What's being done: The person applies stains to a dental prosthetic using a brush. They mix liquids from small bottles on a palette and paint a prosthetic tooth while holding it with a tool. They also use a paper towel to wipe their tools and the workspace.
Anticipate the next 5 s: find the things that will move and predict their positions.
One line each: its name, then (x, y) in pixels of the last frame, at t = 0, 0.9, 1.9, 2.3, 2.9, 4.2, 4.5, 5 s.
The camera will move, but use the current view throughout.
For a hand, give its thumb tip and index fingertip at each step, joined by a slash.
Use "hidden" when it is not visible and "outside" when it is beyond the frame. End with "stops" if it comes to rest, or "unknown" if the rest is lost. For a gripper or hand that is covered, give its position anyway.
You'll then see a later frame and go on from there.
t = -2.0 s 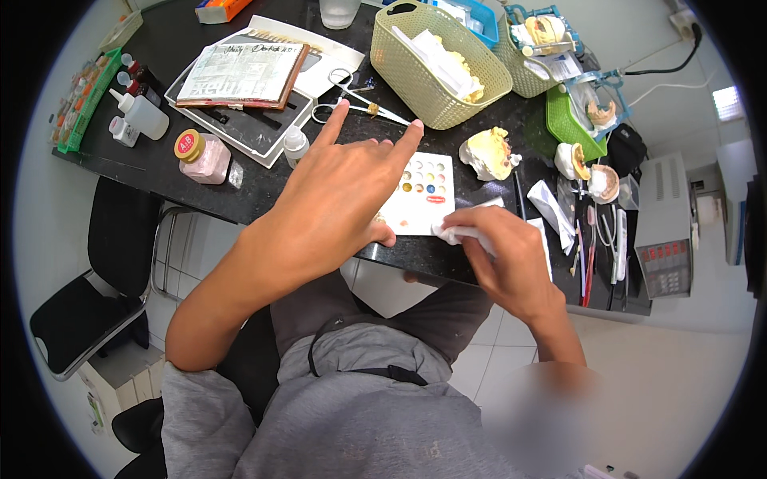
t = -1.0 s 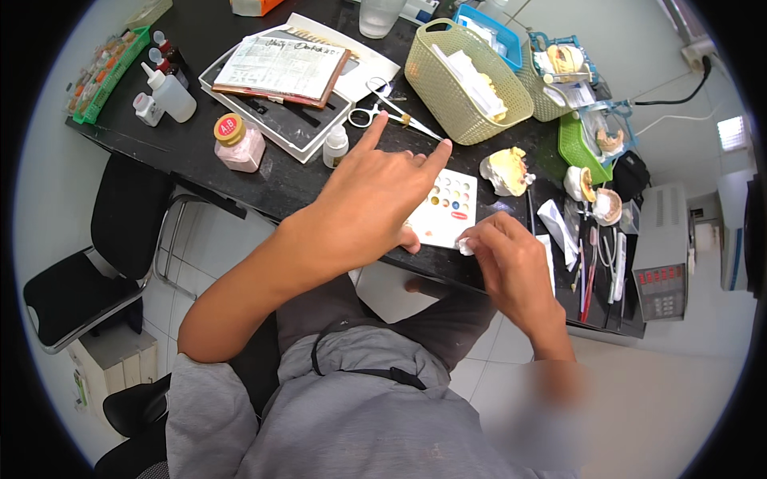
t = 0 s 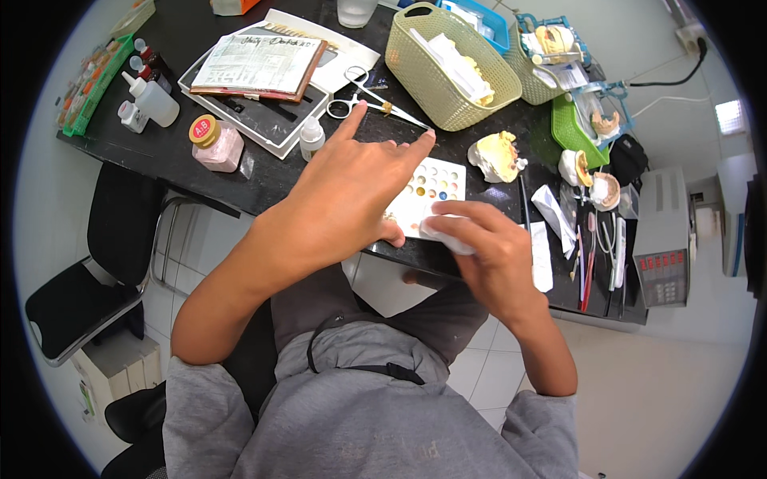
crumpled white paper tissue: (446, 237) (462, 241) (369, 23) (354, 61) stops
small white flip-top powder bottle: (132, 117) (132, 117) (143, 114) (133, 202) (425, 362) (430, 332) (420, 314) (428, 329)
pink and purple mixing spatula: (580, 254) (580, 254) (580, 254) (580, 254) (580, 254) hidden (528, 354) (471, 318)
left hand: (393, 235)/(431, 136) (399, 236)/(430, 138) (159, 115)/(125, 112) (143, 225)/(142, 176) (403, 376)/(424, 339) (423, 357)/(430, 313) (423, 336)/(426, 291) (418, 346)/(444, 300)
right hand: (455, 253)/(435, 226) (482, 245)/(456, 229) (381, 11)/outside (326, 303)/(351, 244) (564, 266)/(560, 260) (444, 368)/(446, 368) (524, 360)/(531, 347) (451, 334)/(456, 322)

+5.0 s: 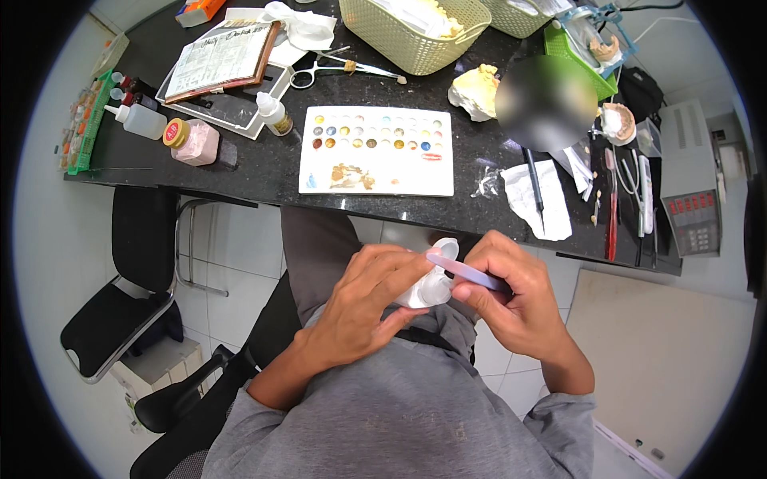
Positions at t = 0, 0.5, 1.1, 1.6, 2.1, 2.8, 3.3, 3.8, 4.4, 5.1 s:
small white flip-top powder bottle: (427, 289) (409, 284) (422, 296) (424, 293) (419, 288) (357, 282) (306, 260) (116, 153) (117, 143) (117, 143)
pink and purple mixing spatula: (467, 272) (496, 277) (468, 296) (474, 294) (476, 289) (482, 187) (488, 185) (521, 179) (559, 178) (573, 167)
brown glass bottle: (141, 102) (141, 102) (141, 102) (141, 102) (141, 102) (141, 102) (141, 102) (141, 102) (141, 102) (63, 118)
left hand: (422, 309)/(438, 254) (410, 301)/(447, 299) (411, 308)/(457, 314) (414, 302)/(460, 312) (411, 295)/(454, 306) (375, 301)/(369, 270) (322, 277)/(285, 235) (122, 149)/(93, 145) (147, 116)/(130, 100) (81, 112)/(72, 92)
right hand: (450, 292)/(457, 278) (518, 290)/(516, 266) (493, 314)/(489, 298) (502, 313)/(495, 292) (501, 301)/(501, 284) (493, 201)/(492, 187) (504, 202)/(502, 189) (529, 192)/(533, 188) (567, 192)/(571, 189) (569, 178)/(567, 169)

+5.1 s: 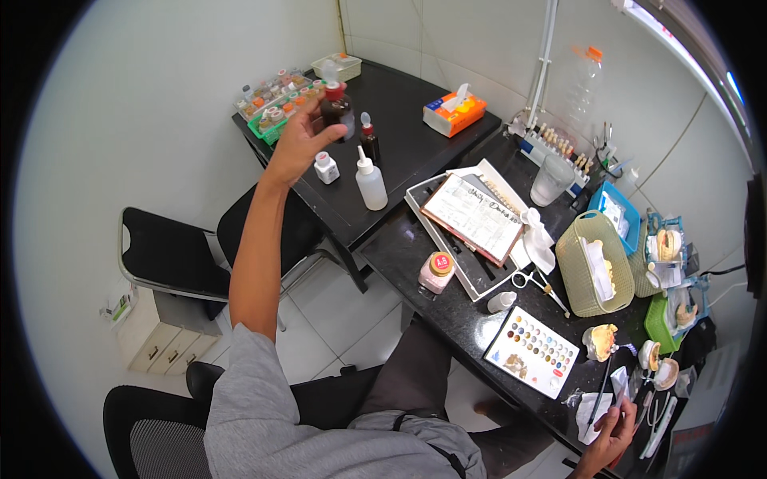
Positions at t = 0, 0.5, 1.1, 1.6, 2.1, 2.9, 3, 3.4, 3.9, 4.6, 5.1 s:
pink and purple mixing spatula: (622, 401) (612, 417) (594, 443) (594, 438) (610, 437) (643, 417) (642, 419) (605, 430) (632, 426) (637, 390) (637, 389)
brown glass bottle: (337, 116) (529, 305) (535, 439) (526, 435) (529, 429) (521, 421) (522, 421) (525, 423) (523, 421) (516, 420) (517, 420)
plastic dropper with red cap: (332, 84) (571, 233) (564, 434) (554, 440) (573, 434) (596, 423) (594, 425) (562, 430) (589, 429) (601, 389) (602, 389)
left hand: (345, 126)/(338, 91) (547, 333)/(533, 265) (527, 465)/(561, 420) (521, 455)/(540, 421) (520, 445)/(547, 411) (512, 439)/(537, 402) (512, 440)/(537, 402) (514, 441)/(541, 404) (513, 439)/(538, 401) (506, 439)/(528, 400) (509, 439)/(530, 400)
right hand: (616, 408)/(618, 402) (628, 351)/(638, 318) (562, 448)/(569, 429) (572, 447)/(581, 431) (584, 444)/(594, 426) (613, 422)/(624, 407) (610, 426)/(622, 411) (578, 437)/(590, 420) (607, 429)/(619, 415) (612, 392)/(623, 382) (612, 392)/(623, 381)

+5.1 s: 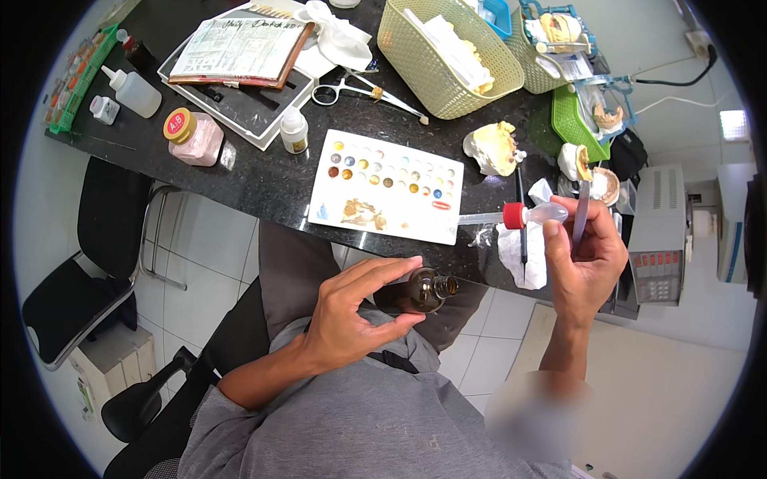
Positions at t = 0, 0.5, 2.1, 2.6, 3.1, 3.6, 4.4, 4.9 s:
pink and purple mixing spatula: (581, 213) (583, 214) (475, 241) (467, 231) (465, 237) (464, 234) (464, 240) (507, 248)
brown glass bottle: (415, 291) (416, 290) (388, 301) (356, 301) (309, 285) (337, 289) (357, 287) (370, 285)
plastic dropper with red cap: (523, 216) (523, 216) (429, 301) (388, 307) (322, 276) (360, 286) (385, 283) (405, 277)
left hand: (418, 318)/(418, 259) (418, 318)/(419, 259) (395, 323)/(395, 272) (370, 323)/(361, 269) (336, 306)/(302, 246) (359, 310)/(339, 252) (371, 314)/(360, 255) (387, 312)/(377, 254)
right hand: (541, 220)/(553, 202) (542, 218)/(554, 204) (497, 252)/(495, 240) (487, 245)/(483, 231) (487, 250)/(485, 238) (488, 247)/(484, 235) (487, 265)/(478, 241) (497, 268)/(502, 234)

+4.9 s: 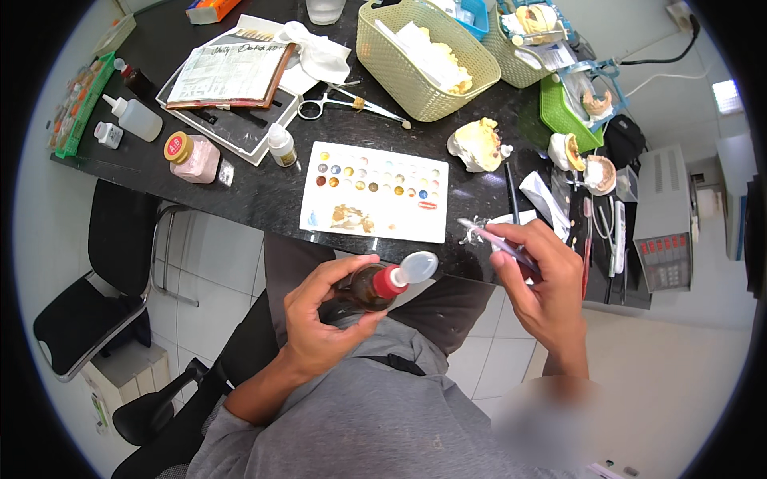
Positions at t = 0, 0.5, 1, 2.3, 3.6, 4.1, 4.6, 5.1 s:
pink and purple mixing spatula: (496, 242) (529, 242) (554, 257) (570, 194) (621, 215) (518, 280) (442, 156) (418, 145)
brown glass bottle: (364, 287) (398, 286) (404, 286) hidden (399, 285) (397, 295) (302, 224) (309, 221)
plastic dropper with red cap: (398, 278) (450, 273) (485, 268) (509, 205) (548, 230) (447, 287) (337, 175) (343, 176)
left hand: (383, 313)/(368, 257) (412, 310)/(404, 253) (414, 310)/(409, 255) unknown
right hand: (488, 263)/(490, 229) (469, 276)/(483, 248) (508, 272)/(521, 242) (528, 205)/(538, 181) (571, 221)/(576, 195) (466, 309)/(486, 239) (356, 237)/(343, 155) (316, 217)/(301, 151)

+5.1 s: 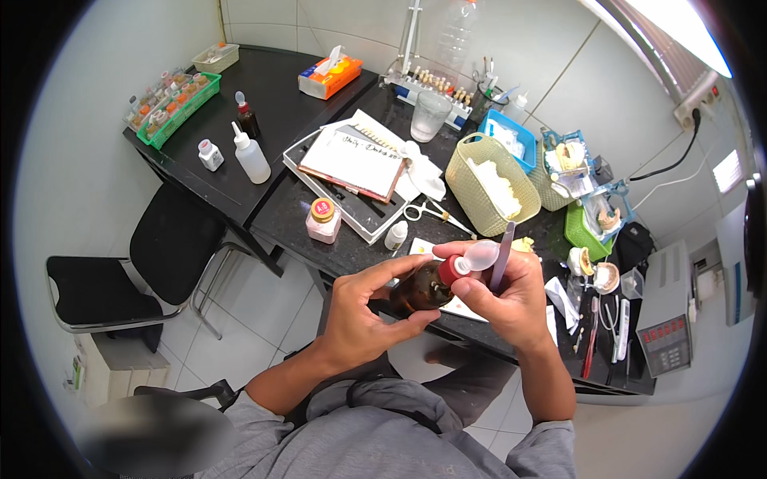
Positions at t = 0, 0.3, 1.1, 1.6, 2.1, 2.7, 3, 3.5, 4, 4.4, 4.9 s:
pink and purple mixing spatula: (503, 255) (529, 263) (519, 259) (528, 311) (498, 326) (499, 325) (502, 322) (498, 324) (489, 324) (489, 320) (486, 317)
brown glass bottle: (419, 289) (423, 285) (320, 242) (200, 173) (207, 175) (233, 177) stops
plastic dropper with red cap: (463, 265) (465, 260) (333, 220) (185, 159) (193, 157) (219, 156) stops
left hand: (433, 317)/(427, 255) (441, 311)/(430, 251) (343, 264)/(301, 213) (204, 177)/(196, 170) (213, 177)/(198, 168) (228, 255)/(211, 240) (279, 291)/(262, 271) (305, 318)/(300, 297) (313, 325)/(312, 308) (359, 347)/(365, 338) (450, 329)/(475, 265)
right hand: (445, 284)/(439, 246) (455, 296)/(470, 245) (492, 283)/(496, 231) (538, 322)/(535, 309) (508, 340)/(507, 327) (509, 335)/(507, 323) (512, 336)/(512, 323) (509, 338)/(509, 323) (502, 346)/(504, 329) (502, 348)/(505, 330) (509, 342)/(505, 322)

